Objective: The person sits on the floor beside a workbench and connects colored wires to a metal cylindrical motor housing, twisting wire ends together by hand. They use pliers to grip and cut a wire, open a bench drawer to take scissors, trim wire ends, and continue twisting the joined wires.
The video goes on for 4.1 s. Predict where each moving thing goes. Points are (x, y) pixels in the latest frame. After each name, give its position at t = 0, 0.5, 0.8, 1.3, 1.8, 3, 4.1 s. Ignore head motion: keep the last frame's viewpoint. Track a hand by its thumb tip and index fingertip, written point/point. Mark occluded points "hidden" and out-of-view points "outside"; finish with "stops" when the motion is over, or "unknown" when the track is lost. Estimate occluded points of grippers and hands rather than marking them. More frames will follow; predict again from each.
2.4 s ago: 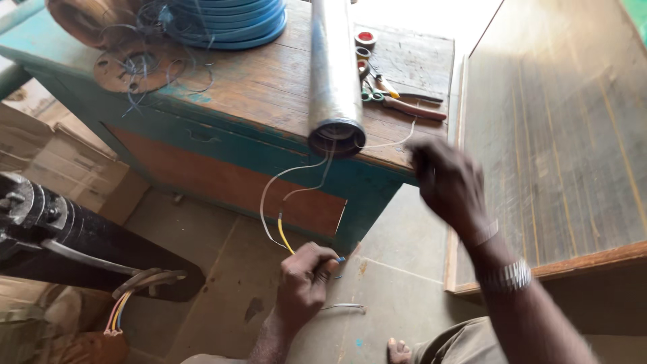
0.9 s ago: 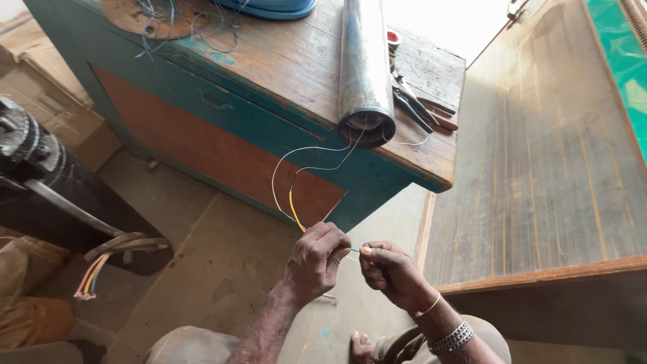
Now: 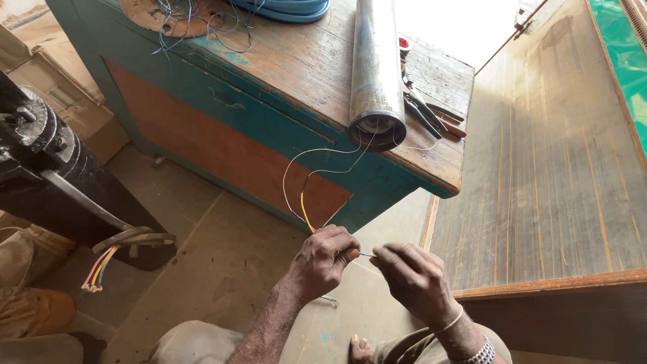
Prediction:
grey flat cable with colored wire ends: (318, 241) (314, 238) (318, 238) (319, 239) (321, 238) (277, 210) (326, 255)
left hand: (355, 250)/(353, 249) (353, 244)/(350, 245) (355, 245)/(354, 248) (355, 247)/(354, 248) (359, 247)/(358, 248) (277, 162)/(274, 164) (343, 219)/(341, 217)
right hand: (374, 267)/(381, 253) (377, 266)/(382, 250) (377, 258)/(377, 272) (377, 258)/(383, 268) (386, 264)/(392, 265) outside outside

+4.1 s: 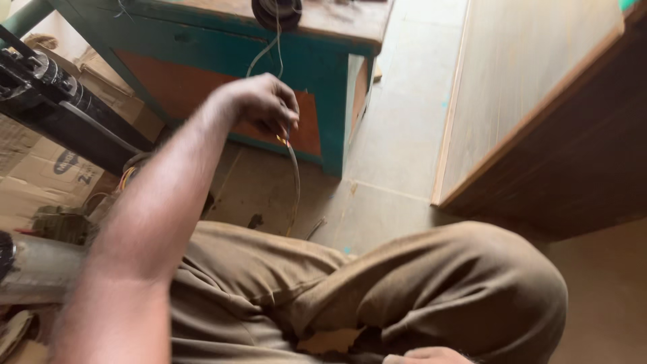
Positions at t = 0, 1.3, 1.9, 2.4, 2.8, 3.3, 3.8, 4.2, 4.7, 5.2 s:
grey flat cable with colored wire ends: (291, 154) (321, 163) (320, 157) (330, 151) (330, 157) (319, 163) (330, 161) (345, 178) (352, 140) (347, 152)
left hand: (296, 117)/(297, 118) (323, 149)/(322, 151) (302, 125)/(304, 128) (315, 115)/(320, 113) (308, 128)/(308, 127) (305, 114)/(297, 100) (291, 103)/(287, 92) (316, 125)/(313, 116) (348, 143)/(346, 129) (338, 126)/(342, 120)
right hand: outside (331, 283)/(343, 280) (319, 142)/(313, 138) (332, 136)/(330, 131) (335, 140)/(332, 143) (319, 155)/(315, 155) (328, 149)/(325, 150) (341, 170)/(339, 165) (354, 121)/(354, 126) (344, 134)/(341, 133)

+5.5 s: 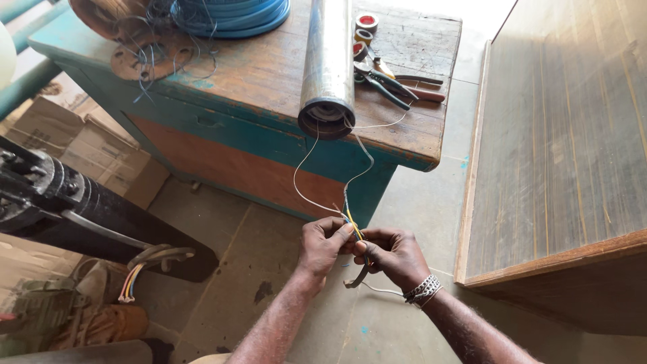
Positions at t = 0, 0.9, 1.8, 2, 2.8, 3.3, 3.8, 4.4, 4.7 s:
grey flat cable with colored wire ends: (365, 266) (364, 284) (365, 269) (362, 273) (359, 278) (358, 274) stops
thin white motor lead wire: (384, 125) (389, 124) (349, 213) (348, 209) (347, 212) (349, 210) (348, 207) (341, 204) (339, 200)
left hand: (350, 224)/(355, 229) (365, 120)/(376, 121) (353, 256)/(355, 260) (352, 263)/(351, 267) (351, 269)/(348, 270) (351, 261)/(349, 262) (352, 267)/(355, 263) (345, 245)/(342, 231) (346, 249)/(341, 234)
right hand: (361, 243)/(356, 238) (354, 259)/(360, 260) (363, 251)/(358, 251) (358, 255)/(354, 254) (357, 262)/(354, 266) (354, 254)/(352, 257) (355, 256)/(355, 258) (352, 257)/(350, 257) (352, 257)/(348, 257)

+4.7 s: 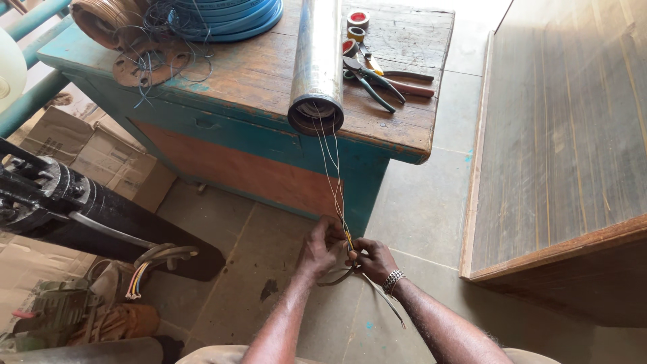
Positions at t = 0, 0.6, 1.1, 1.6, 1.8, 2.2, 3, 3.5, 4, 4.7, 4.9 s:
thin white motor lead wire: (335, 194) (335, 194) (326, 193) (307, 191) (302, 183) (292, 179) (285, 170) (291, 171) (291, 175) stops
dark green-handled pliers: (373, 84) (373, 84) (373, 84) (373, 84) (373, 84) (378, 81) (382, 112) stops
small green-handled scissors: hidden hidden hidden hidden hidden hidden (387, 59) (492, 105) (457, 172) (399, 205) (423, 172)
left hand: (344, 242)/(338, 228) (343, 237)/(347, 231) (329, 239)/(335, 232) (342, 237)/(339, 232) (346, 230)/(342, 227) (336, 218)/(332, 216) (327, 204)/(324, 202) (331, 202)/(332, 200) (329, 207)/(330, 203) stops
right hand: (350, 251)/(347, 250) (348, 254)/(346, 255) (352, 250)/(350, 251) (359, 231)/(357, 220) (386, 163)/(383, 156) (385, 101)/(387, 84) (374, 45)/(384, 40) (451, 146)/(449, 146) (434, 169)/(435, 139) (506, 265)/(397, 153) (417, 184)/(427, 130)

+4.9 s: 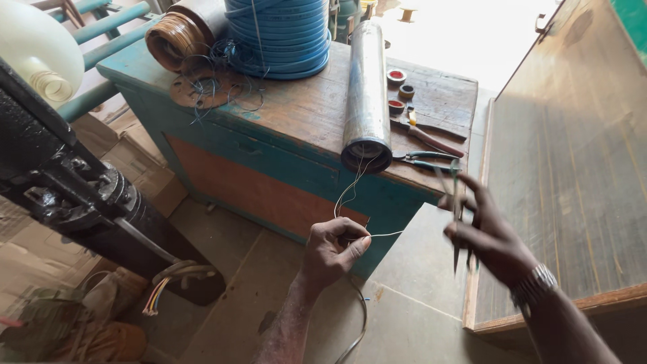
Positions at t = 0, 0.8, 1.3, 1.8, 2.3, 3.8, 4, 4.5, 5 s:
thin white motor lead wire: (337, 210) (339, 213) (363, 211) (368, 220) (367, 234) (385, 242) (382, 241) (371, 241) (358, 220)
small green-handled scissors: (456, 217) (421, 144) stops
teal-fronted wooden drawer: (249, 148) (249, 148) (245, 156) (241, 166) (238, 175) (232, 167) stops
left hand: (368, 240)/(367, 239) (377, 229)/(375, 227) (252, 174)/(244, 152) (240, 171)/(233, 172) (213, 195)/(206, 199) (264, 164)/(264, 162) (263, 171)/(260, 171) (253, 178)/(248, 176) (242, 163)/(236, 153)
right hand: (450, 228)/(460, 180) (374, 228)/(370, 221) (391, 178)/(393, 177) (405, 178)/(408, 179) (415, 191)/(417, 198) (417, 206)/(417, 210) (417, 205)/(416, 209) (416, 205)/(415, 207) (394, 188)/(397, 185)

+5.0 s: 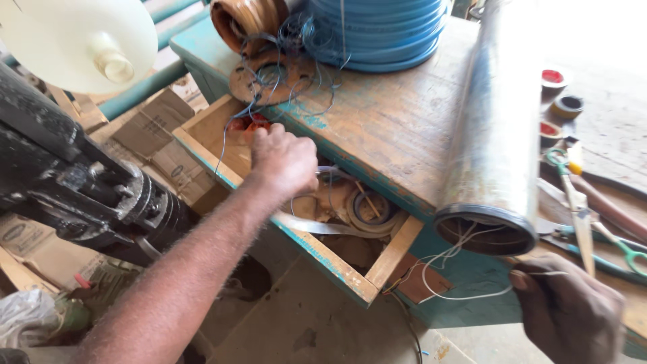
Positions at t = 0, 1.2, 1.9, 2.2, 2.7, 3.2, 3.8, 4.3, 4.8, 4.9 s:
thin white motor lead wire: (443, 296) (438, 282) (453, 284) (430, 307) (409, 301) (428, 320) (430, 310) (426, 316) (430, 296) (407, 271)
large teal-handled scissors: (323, 172) (390, 317) outside outside outside outside outside outside outside outside
translucent white plastic strip: (313, 224) (298, 308) stops
left hand: (302, 177)/(297, 163) (401, 242)/(420, 260) (470, 328)/(482, 316) outside outside/(456, 356) outside outside outside (473, 332)/(477, 342) (456, 307)/(455, 316)
right hand: (516, 267)/(522, 261) (512, 241)/(508, 240) outside outside outside outside outside outside outside outside

